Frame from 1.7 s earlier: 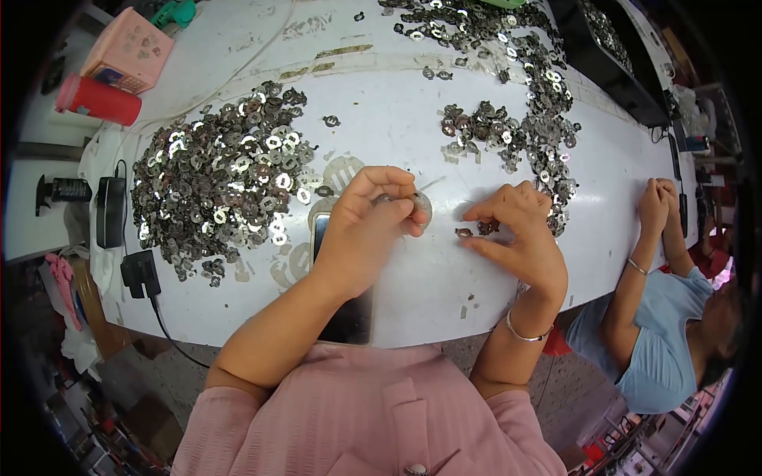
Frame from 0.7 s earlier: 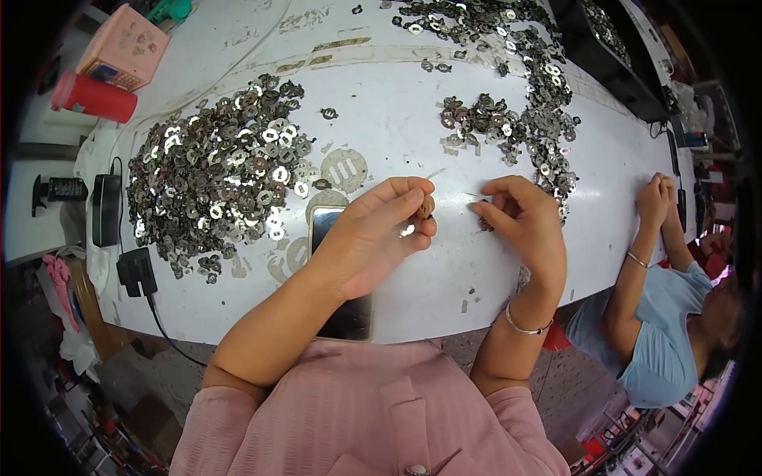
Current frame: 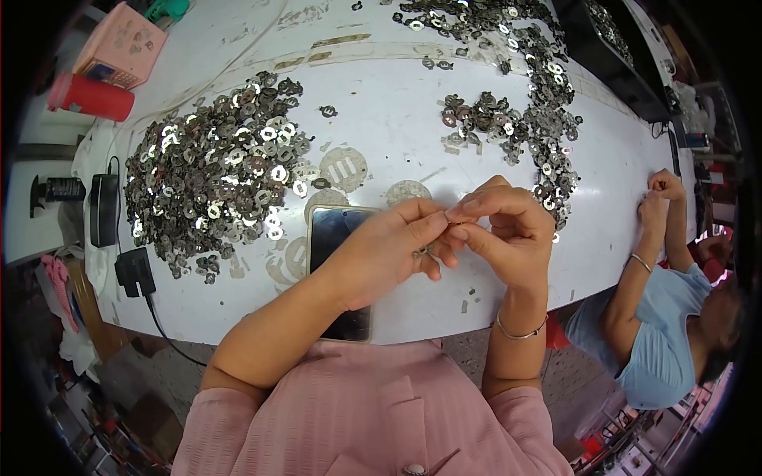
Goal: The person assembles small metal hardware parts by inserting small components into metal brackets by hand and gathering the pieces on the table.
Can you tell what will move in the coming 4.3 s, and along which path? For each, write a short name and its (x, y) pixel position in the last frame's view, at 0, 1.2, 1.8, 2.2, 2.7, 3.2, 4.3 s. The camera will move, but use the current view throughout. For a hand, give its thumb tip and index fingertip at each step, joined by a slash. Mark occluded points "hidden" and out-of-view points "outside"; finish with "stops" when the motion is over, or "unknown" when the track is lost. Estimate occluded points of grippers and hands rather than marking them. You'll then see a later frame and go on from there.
handful of small metal brackets: (424, 249) (395, 210) (419, 240) (413, 231) (404, 219) (402, 212) (405, 217)
small oval metal bracket: hidden (432, 220) (452, 209) (437, 200) hidden hidden hidden
small oval metal bracket: hidden hidden hidden hidden (464, 205) (439, 206) (423, 184)
left hand: (441, 219)/(457, 221) (383, 175)/(401, 178) (429, 206)/(438, 207) (420, 201)/(423, 199) (397, 194)/(402, 203) (429, 212)/(426, 203) (403, 188)/(412, 179)
right hand: (459, 233)/(470, 209) (443, 227)/(444, 215) (461, 218)/(472, 204) (474, 220)/(479, 205) (466, 211)/(469, 195) (458, 211)/(451, 191) (500, 175)/(507, 140)

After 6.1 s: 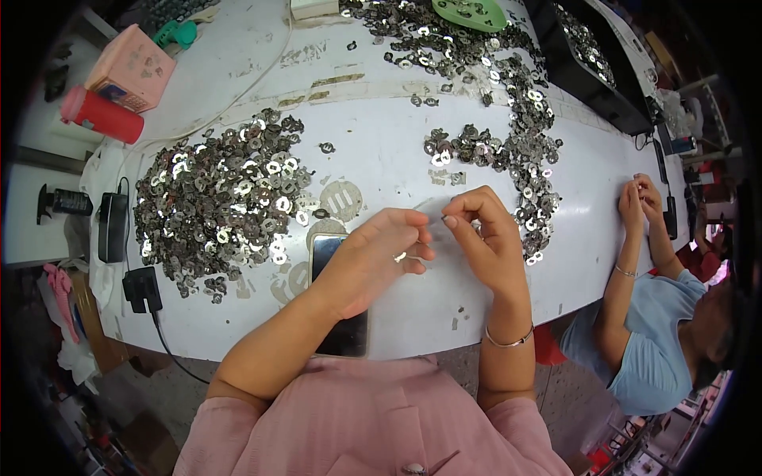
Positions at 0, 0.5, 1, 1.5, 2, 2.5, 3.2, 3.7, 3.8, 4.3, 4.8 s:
handful of small metal brackets: (402, 253) (394, 241) (386, 229) (388, 228) (391, 234) (397, 237) (373, 212) (378, 211) stops
small oval metal bracket: (445, 218) (425, 231) (417, 219) (393, 203) hidden hidden hidden hidden hidden hidden hidden
small oval metal bracket: hidden hidden hidden hidden (464, 203) (441, 190) (407, 200) (410, 205) (414, 205) (410, 208) (401, 209)
left hand: (408, 231)/(421, 224) (417, 237)/(414, 216) (411, 232)/(411, 219) (382, 199)/(391, 201) (386, 212)/(402, 211) (393, 223)/(407, 214) (398, 208)/(397, 207) (398, 207)/(403, 209) (399, 209)/(403, 209) (394, 209)/(397, 199) (396, 218)/(399, 197)
right hand: (448, 223)/(447, 213) (434, 236)/(433, 215) (431, 225)/(430, 203) (451, 208)/(450, 193) (471, 210)/(471, 189) (450, 203)/(443, 190) (421, 212)/(416, 187) (428, 206)/(431, 181) (428, 206)/(430, 182) (427, 211)/(433, 194) (421, 218)/(422, 199)

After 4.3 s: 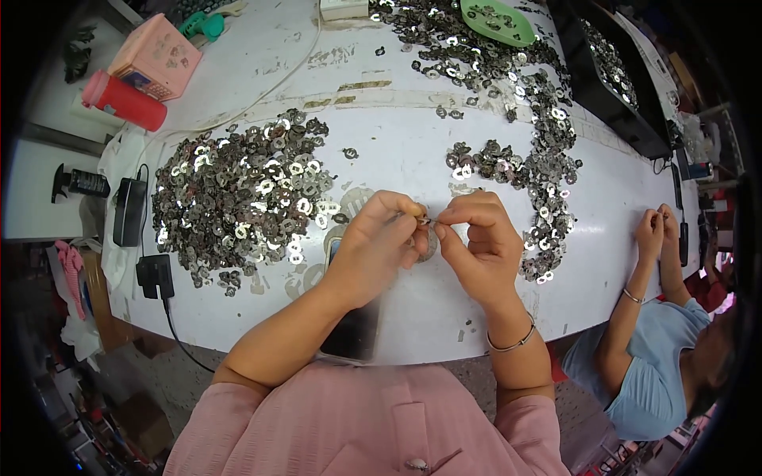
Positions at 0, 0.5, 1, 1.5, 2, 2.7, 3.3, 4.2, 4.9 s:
handful of small metal brackets: (402, 221) (401, 222) (408, 233) (409, 239) (411, 243) (422, 264) (421, 251) (403, 242) (415, 234)
small oval metal bracket: hidden hidden (479, 218) (466, 223) (458, 232) (454, 220) (432, 239) (449, 213) (422, 216)
left hand: (412, 221)/(416, 211) (414, 230)/(417, 209) (412, 235)/(408, 227) (398, 220)/(409, 217) (408, 225)/(418, 221) (421, 235)/(436, 243) (422, 232)/(433, 231) (403, 211)/(417, 219) (411, 219)/(417, 214)
right hand: (444, 226)/(451, 210) (438, 232)/(440, 214) (492, 205)/(499, 181) (472, 229)/(474, 213) (465, 234)/(468, 221) (465, 221)/(466, 214) (445, 237)/(449, 230) (453, 227)/(456, 220) (459, 194)/(457, 168)

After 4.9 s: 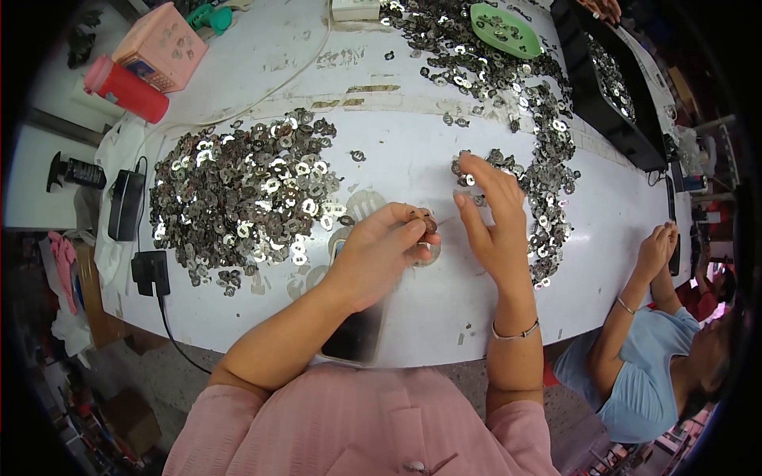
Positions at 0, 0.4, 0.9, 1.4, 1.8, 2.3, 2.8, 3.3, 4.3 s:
handful of small metal brackets: (421, 240) (411, 241) (398, 242) (399, 241) (400, 240) (365, 235) (368, 218) (364, 224) (362, 215)
small oval metal bracket: hidden hidden hidden (469, 187) (461, 223) hidden hidden hidden hidden
small dark metal bracket: hidden hidden (412, 103) (412, 103) (412, 103) (412, 103) (412, 103) (400, 131) hidden
left hand: (418, 225)/(424, 221) (407, 229)/(410, 218) (389, 213)/(392, 223) (397, 329)/(399, 349) (439, 240)/(442, 225) (367, 203)/(374, 205) (359, 195)/(367, 210) (365, 197)/(377, 187) (389, 216)/(388, 194)
right hand: (464, 203)/(464, 177) (474, 209)/(471, 189) (440, 220)/(431, 205) (476, 193)/(481, 169) (465, 233)/(490, 195) (435, 126)/(424, 104) (434, 126)/(422, 115) (412, 137)/(403, 122) (453, 158)/(445, 141)

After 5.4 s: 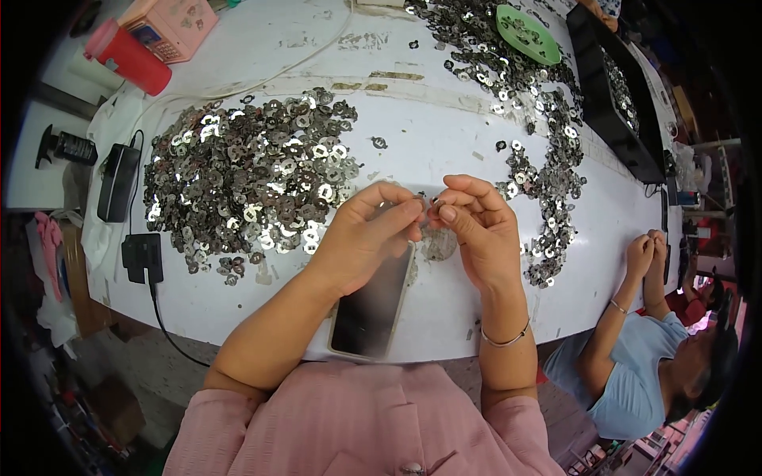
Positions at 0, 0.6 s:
handful of small metal brackets: (387, 214) (397, 229)
right hand: (445, 210)/(448, 180) (462, 205)/(465, 175)

